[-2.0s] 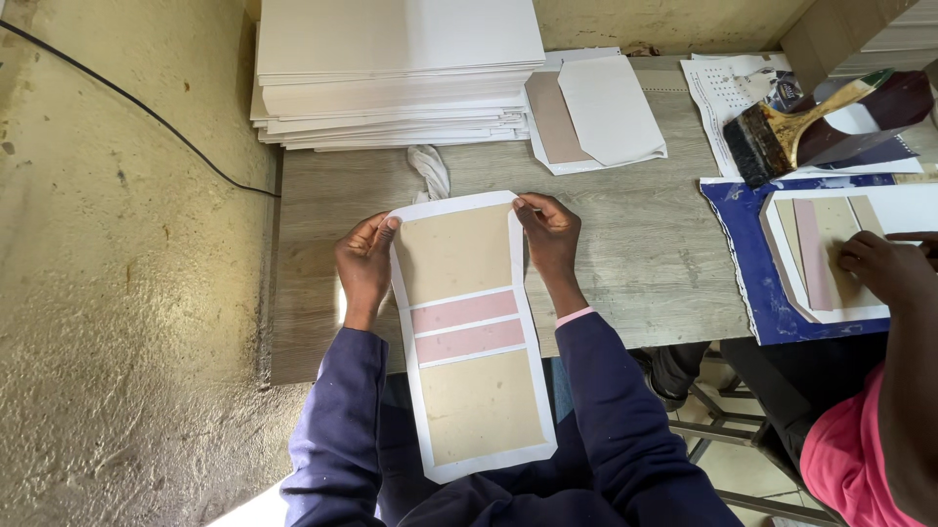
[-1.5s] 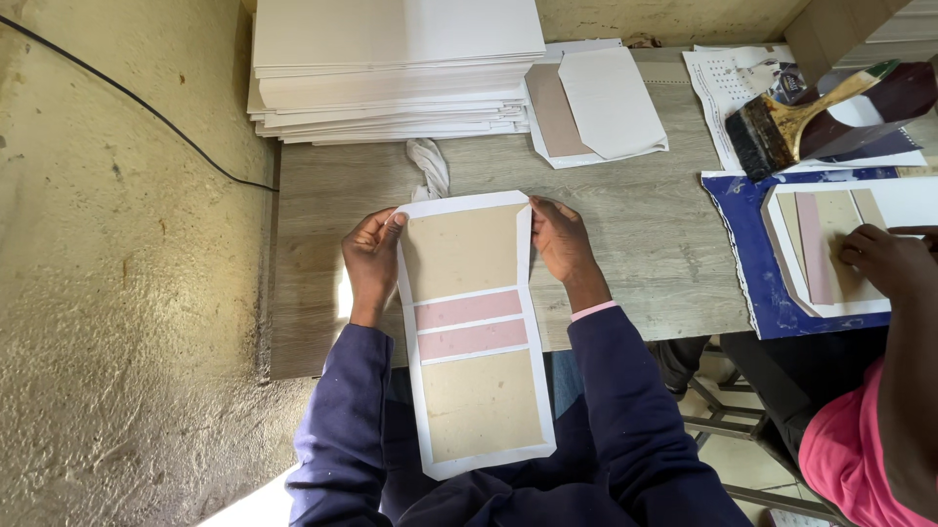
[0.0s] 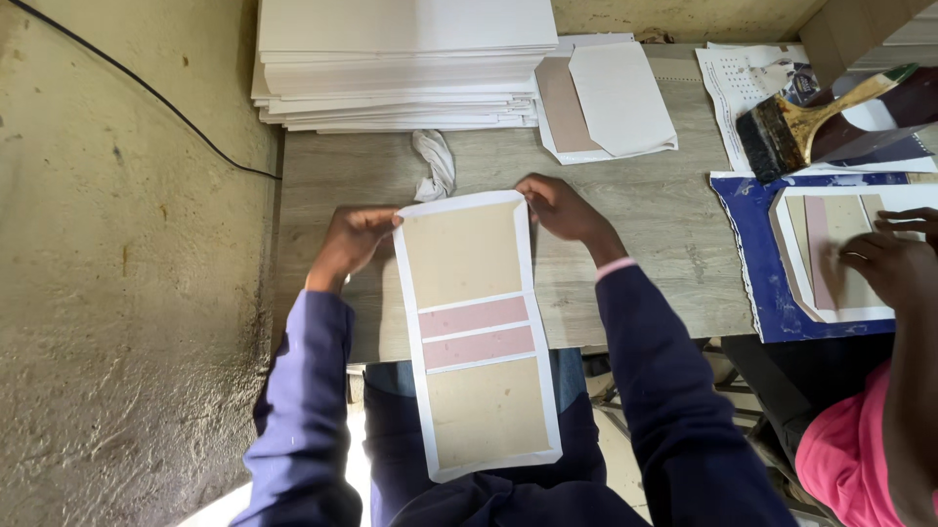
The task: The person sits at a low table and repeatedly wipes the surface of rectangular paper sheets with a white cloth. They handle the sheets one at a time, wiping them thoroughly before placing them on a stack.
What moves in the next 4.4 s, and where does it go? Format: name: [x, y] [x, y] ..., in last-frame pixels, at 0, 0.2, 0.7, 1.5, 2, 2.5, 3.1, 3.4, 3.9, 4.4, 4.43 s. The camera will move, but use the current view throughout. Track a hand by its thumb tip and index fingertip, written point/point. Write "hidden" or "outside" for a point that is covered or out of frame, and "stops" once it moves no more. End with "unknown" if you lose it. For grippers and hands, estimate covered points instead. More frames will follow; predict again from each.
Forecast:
white cover sheet with tan panels and two pink strips: [475, 332] [474, 329] [479, 337] [482, 334] [481, 329] [483, 347] [491, 333] [363, 483] [463, 364] [465, 358] [466, 357]
white wiping cloth: [434, 165] [434, 165] [434, 165] [430, 159] [532, 169] [481, 148] stops
left hand: [400, 220]/[406, 212] [398, 216]/[403, 209] [428, 246]/[417, 221] [437, 242]/[439, 220] [430, 240]/[436, 225] [362, 257]/[351, 243] [362, 283]/[350, 267] [359, 280]/[351, 263] [367, 272]/[382, 253] [385, 246]/[384, 240] [385, 248]/[383, 240]
right hand: [530, 194]/[517, 199] [478, 218]/[484, 197] [439, 250]/[441, 233] [437, 200]/[420, 180] [515, 209]/[516, 204] [409, 333]/[401, 302] [449, 442]/[456, 421] [505, 403]/[517, 365] [512, 263]/[509, 266] [516, 226]/[517, 216] [516, 227]/[517, 219]

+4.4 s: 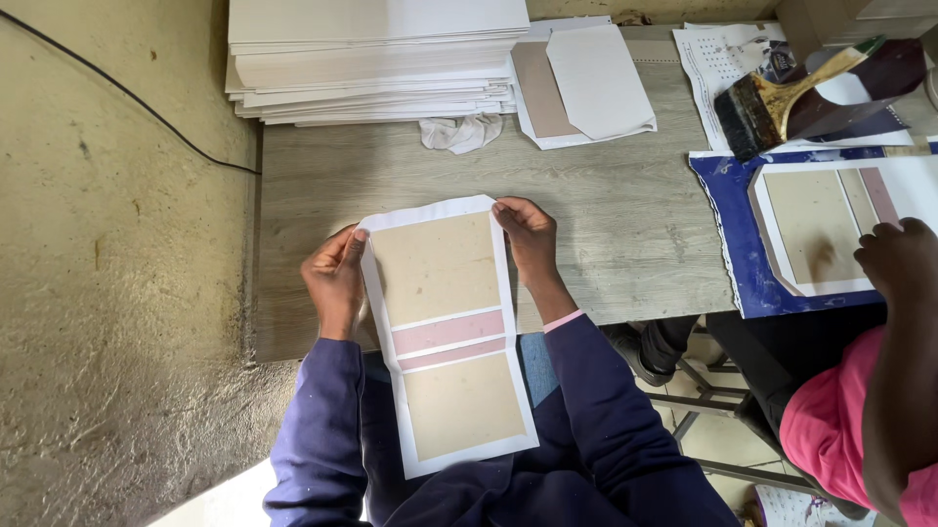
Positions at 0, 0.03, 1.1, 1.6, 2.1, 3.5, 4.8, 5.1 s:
white cover sheet with tan panels and two pink strips: [448, 340] [450, 339] [446, 344] [455, 339] [460, 334] [471, 338] [488, 347] [489, 331]
white wiping cloth: [460, 133] [460, 133] [460, 133] [460, 133] [460, 133] [460, 133] [542, 220] [548, 230]
left hand: [364, 232]/[363, 225] [364, 233]/[362, 226] [355, 252]/[348, 241] [359, 251]/[367, 242] [390, 231]/[387, 228] [425, 250]/[425, 232] [447, 355]/[416, 359] [414, 297]/[358, 265]
right hand: [495, 209]/[496, 199] [495, 209]/[496, 201] [503, 222]/[494, 226] [513, 212]/[502, 218] [468, 240]/[474, 213] [473, 151]/[462, 131] [555, 247]/[561, 249] [555, 254]/[558, 252]

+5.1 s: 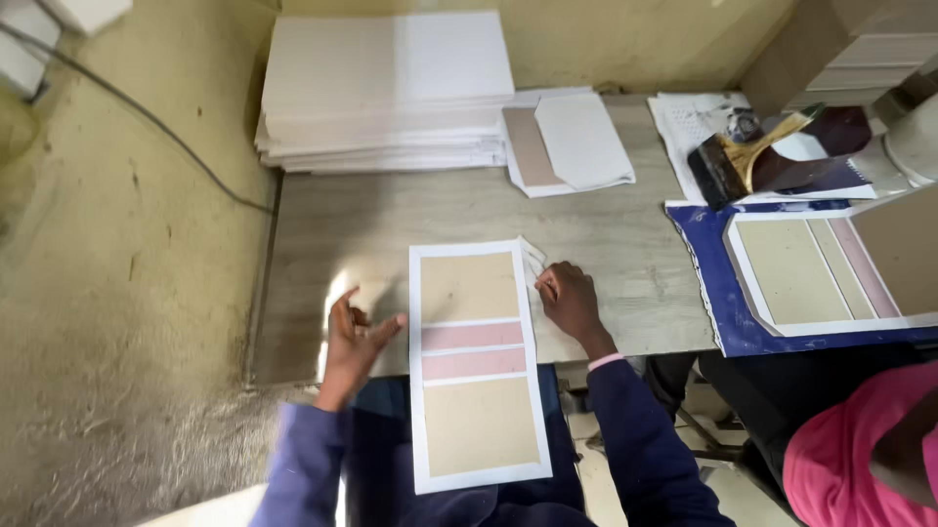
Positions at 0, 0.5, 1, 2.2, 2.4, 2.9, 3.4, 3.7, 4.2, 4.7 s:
white cover sheet with tan panels and two pink strips: [473, 354] [474, 369] [363, 225] [435, 280] [435, 273] [434, 277] [439, 281] stops
white wiping cloth: [533, 263] [518, 269] [523, 285] [452, 207] [449, 280] [419, 213] [418, 273] [414, 221] [516, 267] [522, 275]
left hand: [403, 320]/[354, 291] [445, 334]/[435, 316] [425, 273]/[392, 209] [446, 281]/[419, 251] [428, 276]/[409, 244] [415, 274]/[396, 249] [402, 277]/[380, 255] [391, 281]/[376, 257] [403, 279]/[370, 265] [409, 281]/[372, 266]
right hand: [540, 285]/[543, 283] [524, 303]/[527, 301] [548, 287]/[546, 295] [453, 220]/[459, 221] [449, 298]/[457, 302] [424, 216]/[429, 219] [417, 291]/[415, 286] [413, 235]/[413, 231] [515, 271]/[523, 270] [513, 286]/[525, 282]

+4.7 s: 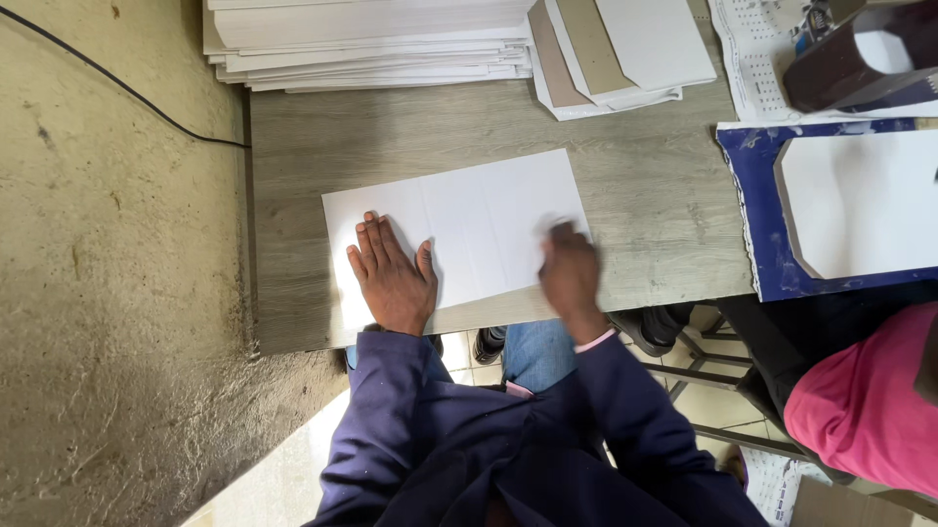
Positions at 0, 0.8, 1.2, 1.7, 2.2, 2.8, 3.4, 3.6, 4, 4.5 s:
white wiping cloth: [554, 230] [499, 256] [511, 162] [548, 208] [318, 295] [400, 281] [507, 236] [507, 240] [507, 239] [476, 244]
left hand: [428, 241]/[381, 221] [483, 235]/[451, 202] [491, 236]/[459, 203] [515, 255]/[494, 214] [521, 256]/[500, 215] [391, 253]/[366, 215] [518, 466]/[494, 455] outside outside/[511, 491] [402, 239]/[355, 198]
right hand: [543, 241]/[555, 236] [495, 267]/[500, 265] [506, 171]/[515, 167] [544, 221]/[554, 213] [340, 293]/[340, 289] [390, 307]/[407, 301] [501, 250]/[512, 252] [502, 251]/[510, 254] [500, 252]/[510, 253] [464, 256]/[468, 257]

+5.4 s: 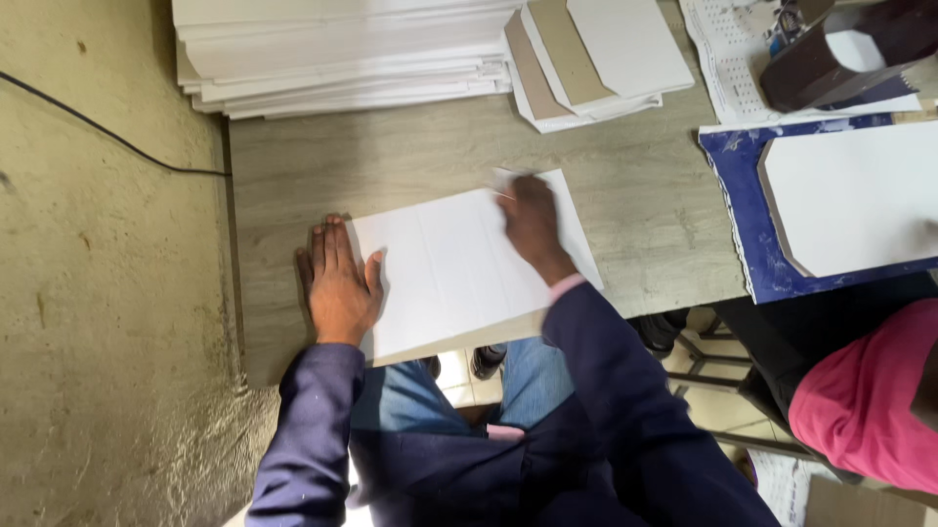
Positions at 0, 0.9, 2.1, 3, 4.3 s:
white cover sheet with tan panels and two pink strips: [460, 263] [462, 272] outside outside outside
white wiping cloth: [509, 184] [534, 266] [296, 280] [350, 167] [381, 139]
white cover sheet with tan panels and one pink strip: [610, 53] [610, 53] [610, 53] [603, 46] [600, 217]
left hand: [382, 254]/[340, 223] [479, 328]/[437, 260] [321, 303]/[306, 281] [384, 195]/[359, 168] [420, 167]/[375, 119]
right hand: [500, 195]/[511, 195] [532, 273]/[531, 275] outside [657, 51]/[682, 67] [655, 250]/[653, 249]

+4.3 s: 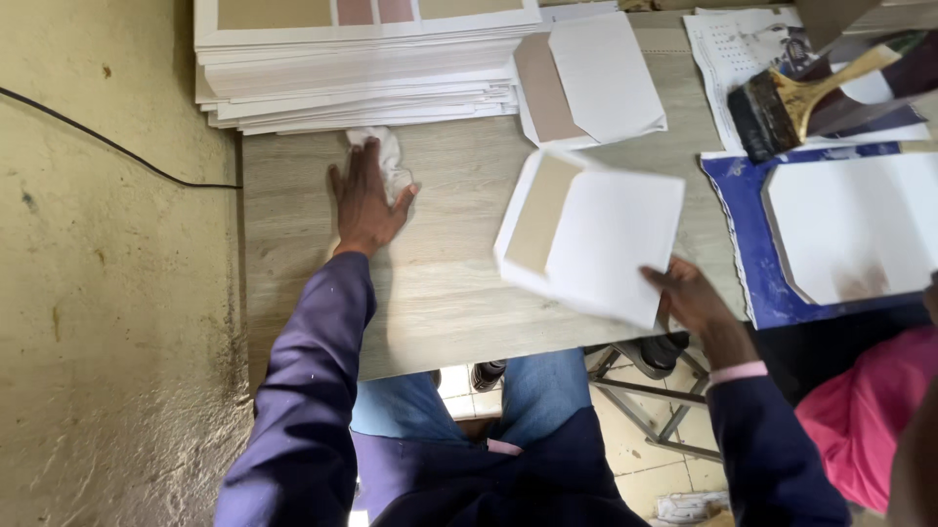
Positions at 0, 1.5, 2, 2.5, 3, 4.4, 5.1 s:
white cover sheet with tan panels and one pink strip: [592, 237] [481, 356] [463, 338] [437, 302] [431, 302] stops
left hand: [416, 186]/[373, 139] [370, 357]/[365, 341] [351, 293]/[340, 286] [324, 254]/[320, 250] [427, 258]/[415, 241] [368, 262]/[357, 248] [361, 266]/[355, 233]
right hand: [644, 271]/[644, 270] [658, 273]/[588, 268] [567, 266]/[561, 251] [467, 247]/[490, 214] [430, 262]/[441, 229] [442, 255]/[464, 240] [491, 264]/[522, 236]

